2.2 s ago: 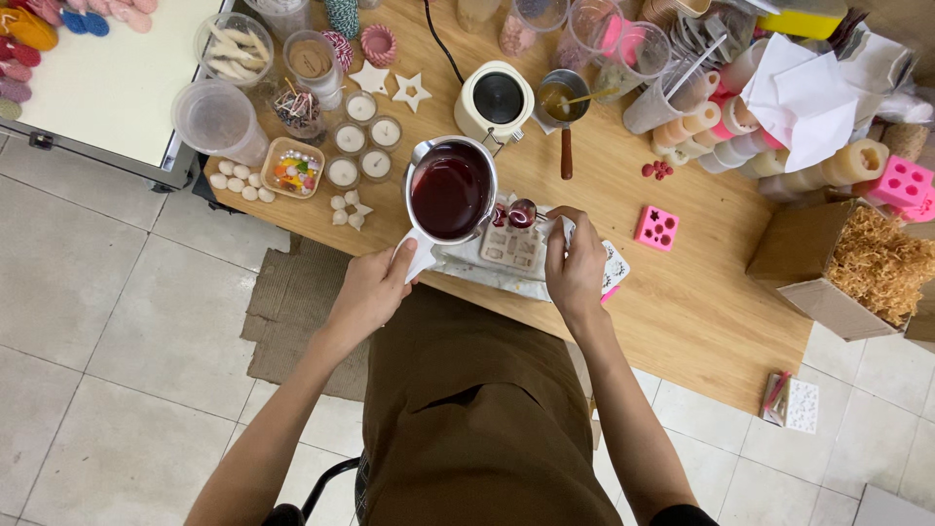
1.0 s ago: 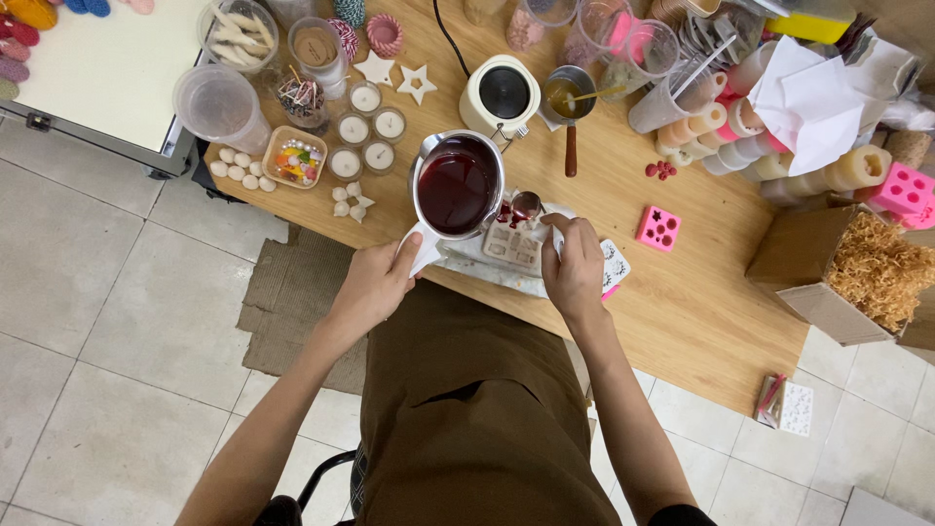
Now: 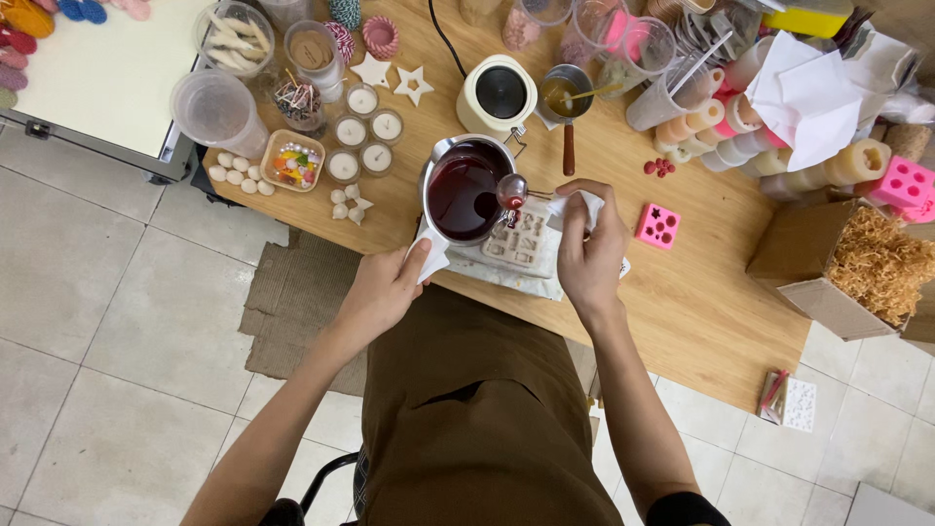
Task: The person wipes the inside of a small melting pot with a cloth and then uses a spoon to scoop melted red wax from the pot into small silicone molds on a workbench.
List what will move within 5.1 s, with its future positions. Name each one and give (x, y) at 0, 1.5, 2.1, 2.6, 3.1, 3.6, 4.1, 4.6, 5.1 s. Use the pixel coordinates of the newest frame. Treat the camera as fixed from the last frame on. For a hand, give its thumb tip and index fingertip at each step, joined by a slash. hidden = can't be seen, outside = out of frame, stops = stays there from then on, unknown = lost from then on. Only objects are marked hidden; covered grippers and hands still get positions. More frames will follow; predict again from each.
steel melting pot with paper-wrapped handle: (467, 190) (474, 200) (465, 194) (464, 195) (465, 194) (466, 193) (468, 195) (475, 196) (499, 217)
small metal spoon with paper-wrapped handle: (519, 191) (543, 211) (546, 212) (546, 212) (543, 217) (542, 217) (544, 216) (545, 199) (527, 213)
left hand: (427, 243)/(423, 283) (430, 249)/(424, 291) (422, 244)/(418, 288) (423, 245)/(417, 289) (423, 244)/(419, 287) (424, 244)/(418, 288) (424, 246)/(419, 288) (431, 249)/(423, 291) (452, 267)/(440, 306)
right hand: (576, 197)/(567, 190) (591, 214)/(583, 209) (575, 230)/(575, 216) (568, 235)/(568, 222) (556, 251)/(558, 236) (550, 263)/(549, 241) (553, 261)/(550, 238) (609, 218)/(599, 210) (549, 230)/(551, 214)

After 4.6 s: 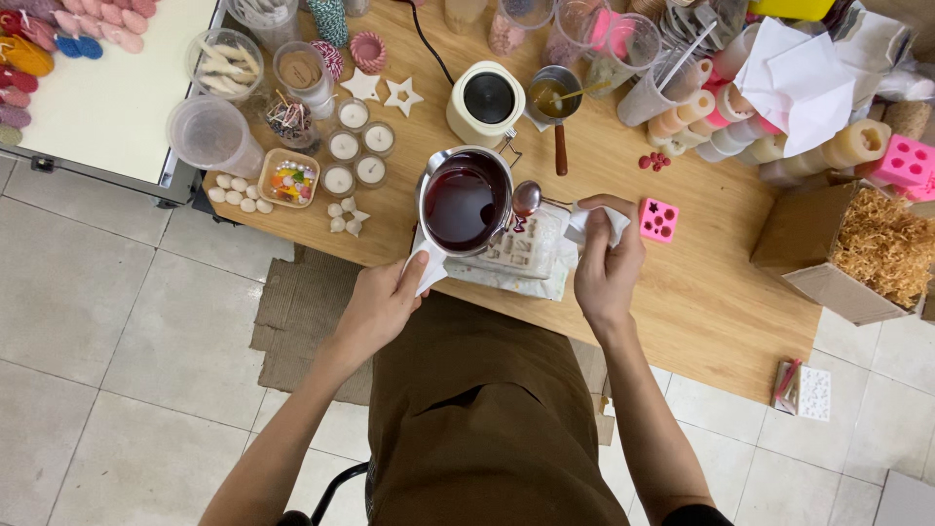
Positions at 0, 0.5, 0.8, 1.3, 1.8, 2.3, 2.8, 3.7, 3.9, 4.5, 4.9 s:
steel melting pot with paper-wrapped handle: (465, 200) (489, 219) (491, 221) (488, 221) (460, 201) (458, 201) (457, 202) (459, 202) (462, 202) (485, 215) (486, 218)
small metal spoon with paper-wrapped handle: (533, 199) (515, 214) (516, 217) (518, 221) (546, 222) (545, 219) (545, 217) (547, 221) (547, 213) (510, 213) (511, 215)
left hand: (423, 254)/(419, 297) (445, 271)/(436, 311) (446, 271)/(437, 314) (442, 270)/(434, 311) (421, 255)/(419, 299) (419, 253)/(418, 298) (418, 254)/(417, 299) (421, 254)/(420, 298) (423, 255)/(420, 301) (441, 269)/(433, 311) (444, 268)/(437, 307)
right hand: (597, 213)/(587, 206) (538, 229)/(539, 213) (539, 230)/(541, 217) (566, 214)/(559, 211) (588, 224)/(581, 218) (571, 236)/(570, 224) (565, 244)/(564, 229) (563, 255)/(561, 238) (587, 234)/(582, 224) (535, 229)/(535, 213) (534, 230)/(536, 215)

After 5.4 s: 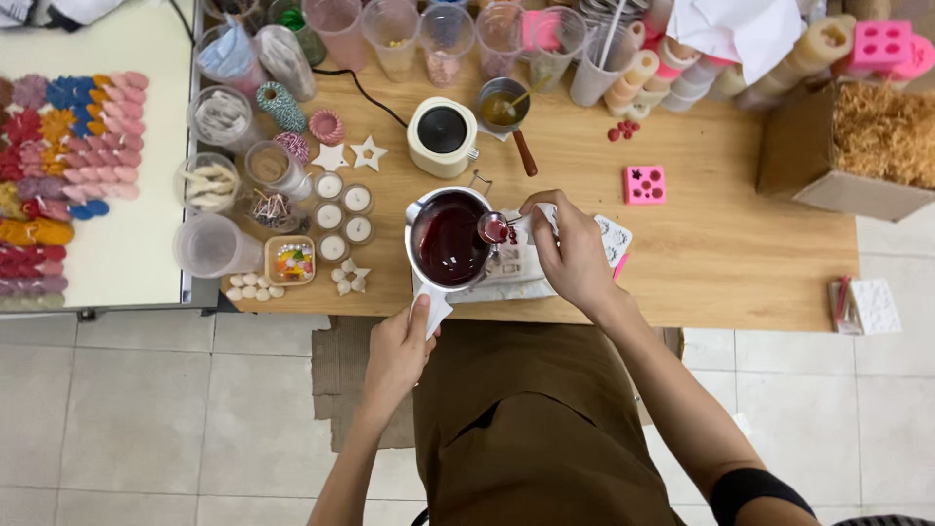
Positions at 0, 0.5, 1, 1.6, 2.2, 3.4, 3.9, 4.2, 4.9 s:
steel melting pot with paper-wrapped handle: (451, 240) (428, 230) (432, 228) (430, 232) (428, 226) (455, 249) (459, 249) (457, 250) (403, 237)
small metal spoon with paper-wrapped handle: (498, 226) (538, 222) (537, 221) (533, 223) (537, 224) (474, 236) (478, 241) (475, 244) (489, 244)
left hand: (424, 297)/(434, 338) (401, 293)/(419, 332) (405, 294)/(423, 334) (402, 298)/(420, 335) (398, 292)/(415, 331) (423, 310)/(437, 353) (428, 309)/(440, 355) (425, 309)/(438, 351) (384, 296)/(403, 336)
right hand: (536, 214)/(531, 207) (559, 225)/(559, 210) (547, 237)/(550, 220) (543, 246)/(548, 229) (550, 243)/(551, 225) (501, 229)/(496, 218) (507, 234)/(502, 221) (505, 229)/(500, 220) (529, 228)/(519, 225)

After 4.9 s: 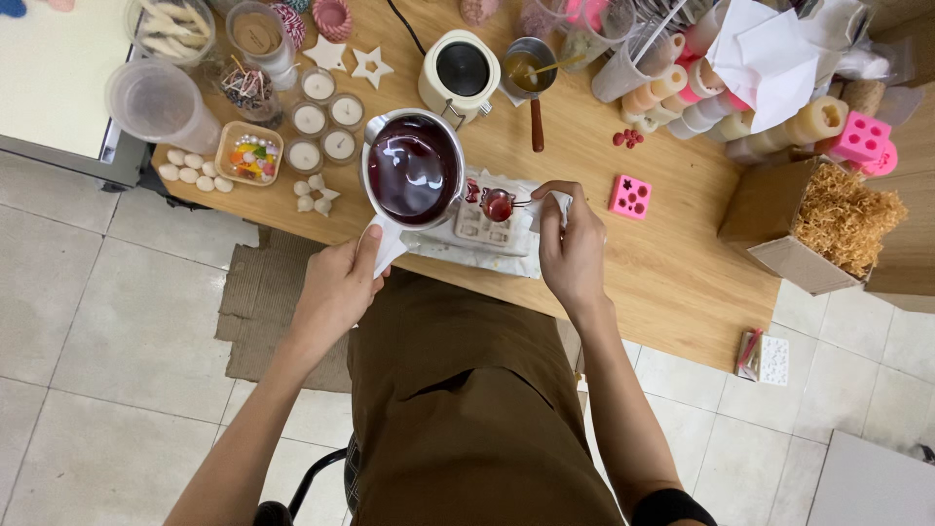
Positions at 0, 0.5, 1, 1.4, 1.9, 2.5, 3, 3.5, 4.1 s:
steel melting pot with paper-wrapped handle: (413, 169) (415, 167) (419, 169) (421, 170) (424, 170) (440, 183) (459, 196) (448, 189) (426, 176)
small metal spoon with paper-wrapped handle: (504, 205) (500, 206) (502, 206) (503, 207) (502, 213) (493, 181) (480, 189) (489, 189) (504, 205)
left hand: (377, 228)/(382, 278) (378, 227)/(386, 276) (383, 228)/(391, 276) (386, 227)/(391, 279) (387, 228)/(392, 277) (400, 238)/(398, 284) (418, 249)/(413, 295) (407, 242)/(404, 292) (390, 232)/(392, 279)
right hand: (551, 201)/(541, 195) (533, 219)/(529, 206) (525, 234)/(523, 220) (524, 244)/(520, 227) (522, 248)/(518, 231) (549, 191)/(539, 183) (506, 206)/(503, 188) (543, 184)/(533, 179) (538, 220)/(534, 208)

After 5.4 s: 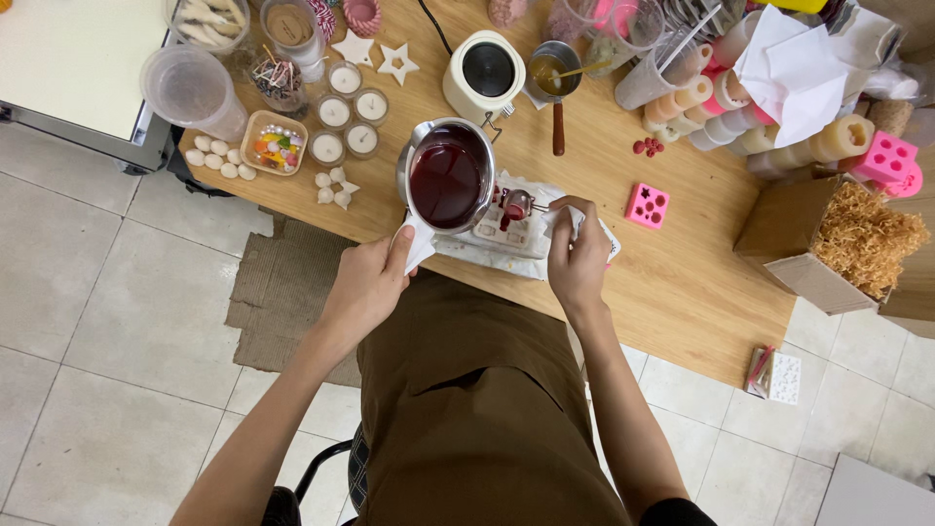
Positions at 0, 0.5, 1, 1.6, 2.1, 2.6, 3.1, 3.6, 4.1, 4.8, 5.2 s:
steel melting pot with paper-wrapped handle: (447, 175) (459, 183) (468, 187) (464, 186) (432, 173) (432, 171) (433, 171) (433, 172) stops
small metal spoon with paper-wrapped handle: (522, 205) (496, 186) (486, 188) (487, 187) (497, 192) (501, 205) (500, 203) (500, 203) (500, 200) (510, 190) (511, 188)
left hand: (408, 227)/(407, 275) (417, 235)/(413, 281) (425, 238)/(417, 287) (421, 238)/(415, 284) (398, 227)/(396, 275) (395, 223)/(394, 273) (397, 224)/(396, 272) stops
right hand: (566, 215)/(559, 206) (552, 181)/(542, 179) (512, 194)/(512, 179) (519, 185)/(517, 177) (540, 187)/(533, 183) (537, 207)/(534, 199) (527, 215)/(527, 200) (523, 223)/(522, 205) (522, 226)/(520, 208) (560, 194)/(552, 187) (564, 191)/(554, 183)

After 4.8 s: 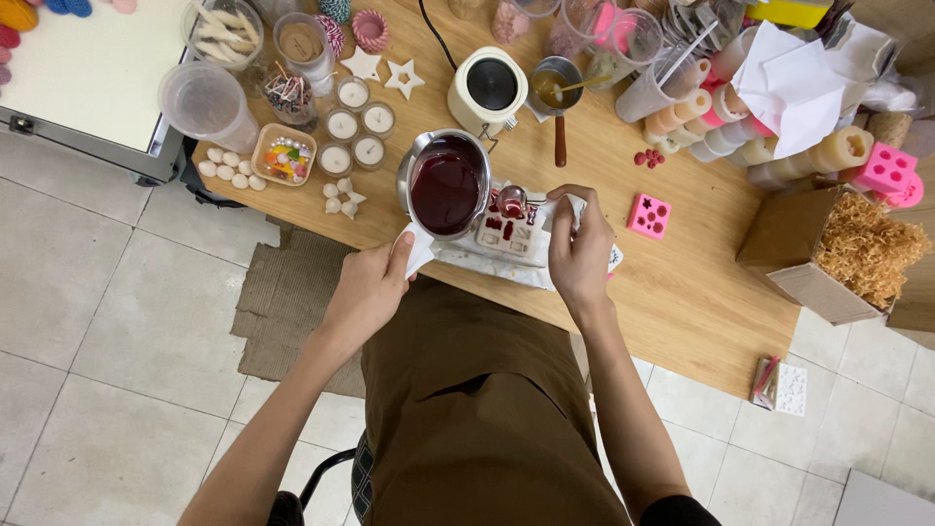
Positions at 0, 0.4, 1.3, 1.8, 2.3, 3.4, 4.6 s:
steel melting pot with paper-wrapped handle: (446, 184) (450, 185) (445, 185) (445, 186) (445, 185) (472, 197) (464, 196)
small metal spoon with paper-wrapped handle: (517, 200) (518, 197) (511, 211) (512, 211) (512, 208) (494, 196) (537, 219)
left hand: (410, 235)/(406, 283) (413, 237)/(409, 282) (409, 236)/(406, 280) (410, 236)/(406, 282) (410, 235)/(407, 279) (429, 247)/(420, 294) (424, 244)/(416, 291)
right hand: (566, 204)/(558, 197) (570, 201)/(561, 193) (533, 234)/(533, 221) (532, 238)/(532, 225) (540, 230)/(538, 218) (527, 201)/(525, 189) (576, 224)/(572, 217)

